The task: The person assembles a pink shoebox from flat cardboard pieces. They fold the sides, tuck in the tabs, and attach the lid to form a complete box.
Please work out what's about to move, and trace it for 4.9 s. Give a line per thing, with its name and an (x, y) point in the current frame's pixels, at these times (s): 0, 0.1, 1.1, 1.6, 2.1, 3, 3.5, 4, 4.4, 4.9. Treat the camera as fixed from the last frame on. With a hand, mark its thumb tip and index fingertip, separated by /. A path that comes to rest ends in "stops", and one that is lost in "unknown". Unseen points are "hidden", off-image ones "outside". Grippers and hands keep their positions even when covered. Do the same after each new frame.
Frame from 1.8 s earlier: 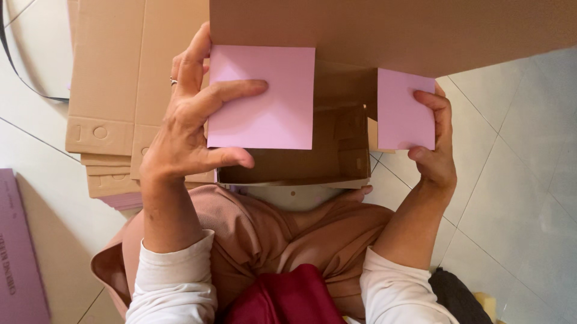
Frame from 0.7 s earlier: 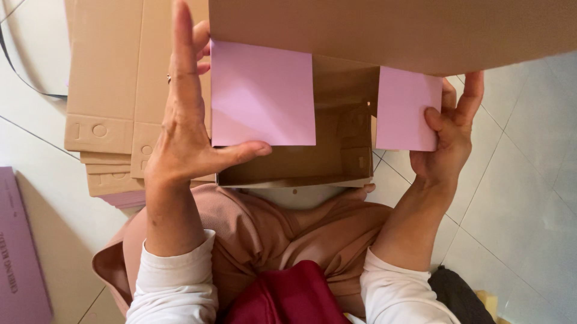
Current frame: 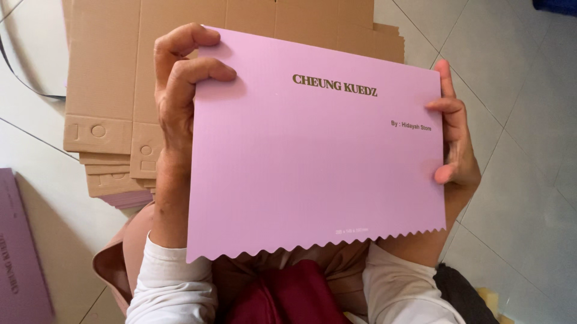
pink shoebox with hinged lid: (316, 140) (314, 141) (316, 124) (318, 113) (318, 101) (321, 100) (313, 112) (299, 109) (294, 116) (294, 115)
left hand: (249, 84)/(229, 74) (249, 85)/(231, 73) (276, 93)/(248, 44) (271, 133)/(261, 56) (279, 124)/(268, 75) (276, 105)/(253, 70) (258, 120)/(236, 78) (294, 111)/(311, 88) (302, 102)/(308, 99) (302, 121)/(312, 110)
right hand: (441, 178)/(429, 97) (433, 191)/(429, 88) (387, 177)/(391, 68) (385, 148)/(393, 60) (390, 125)/(397, 44) (397, 110)/(411, 54) (409, 147)/(418, 68) (370, 153)/(390, 100) (359, 153)/(375, 120) (345, 167)/(365, 124)

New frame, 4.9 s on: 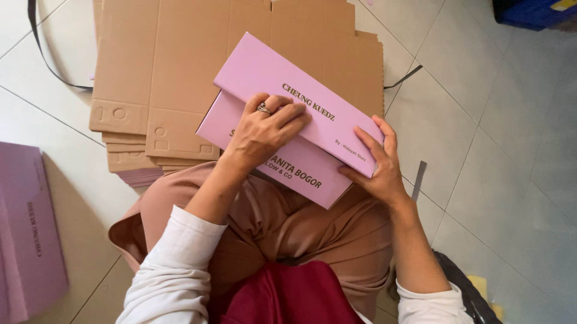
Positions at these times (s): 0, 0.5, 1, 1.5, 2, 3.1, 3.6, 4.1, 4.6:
pink shoebox with hinged lid: (288, 121) (272, 128) (250, 122) (211, 97) (197, 92) (214, 65) (210, 82) (208, 83) (221, 75)
left hand: (296, 126)/(305, 116) (200, 107)/(223, 88) (208, 141)/(224, 97) (251, 152)/(278, 106) (252, 137)/(261, 68) (265, 41)/(252, 5) (289, 114)/(308, 64) (282, 116)/(303, 94) (277, 126)/(300, 91)
right hand: (338, 170)/(355, 130) (317, 194)/(332, 139) (291, 174)/(350, 135) (270, 177)/(304, 132) (260, 168)/(287, 134) (293, 118)/(302, 72) (291, 115)/(288, 95) (305, 108)/(289, 94) (275, 115)/(294, 78)

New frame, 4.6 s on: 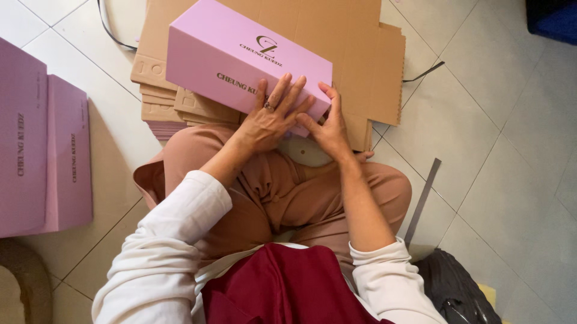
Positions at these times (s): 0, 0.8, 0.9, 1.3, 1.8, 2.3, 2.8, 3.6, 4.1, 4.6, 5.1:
pink shoebox with hinged lid: (249, 67) (314, 65) (317, 64) (305, 67) (294, 67) (291, 64) (268, 46) (279, 50) (304, 47) (282, 101) (268, 157)
left hand: (296, 121)/(321, 88) (278, 104)/(250, 51) (279, 106)/(253, 54) (244, 69)/(227, 44) (237, 79)/(212, 43) (255, 66)/(227, 51) (262, 69)/(249, 54) (281, 72)/(275, 69) (290, 128)/(295, 105) (344, 187)/(342, 167) (376, 252)/(375, 214)
right hand: (296, 110)/(318, 77) (387, 92)/(393, 68) (390, 91)/(396, 69) (367, 90)/(384, 66) (343, 98)/(363, 70) (343, 101)/(357, 74) (295, 113)/(303, 94) (277, 117)/(301, 71) (339, 90)/(372, 57) (364, 126)/(402, 78) (370, 203)/(412, 133)

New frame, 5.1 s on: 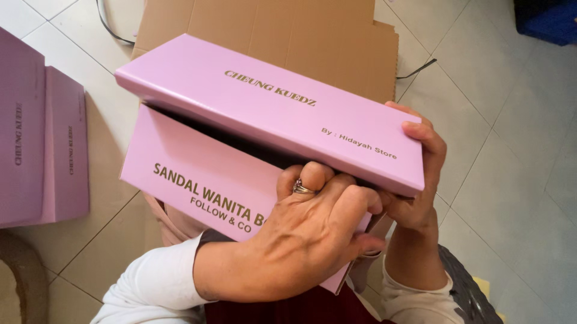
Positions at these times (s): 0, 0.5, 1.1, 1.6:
pink shoebox with hinged lid: (266, 153) (255, 157) (249, 148) (245, 156)
left hand: (373, 246)/(373, 207) (340, 245)/(353, 193) (336, 200)/(358, 153) (305, 144)/(317, 131)
right hand: (367, 198)/(407, 128) (350, 180)/(389, 127) (350, 168)/(374, 129) (356, 203)/(363, 137)

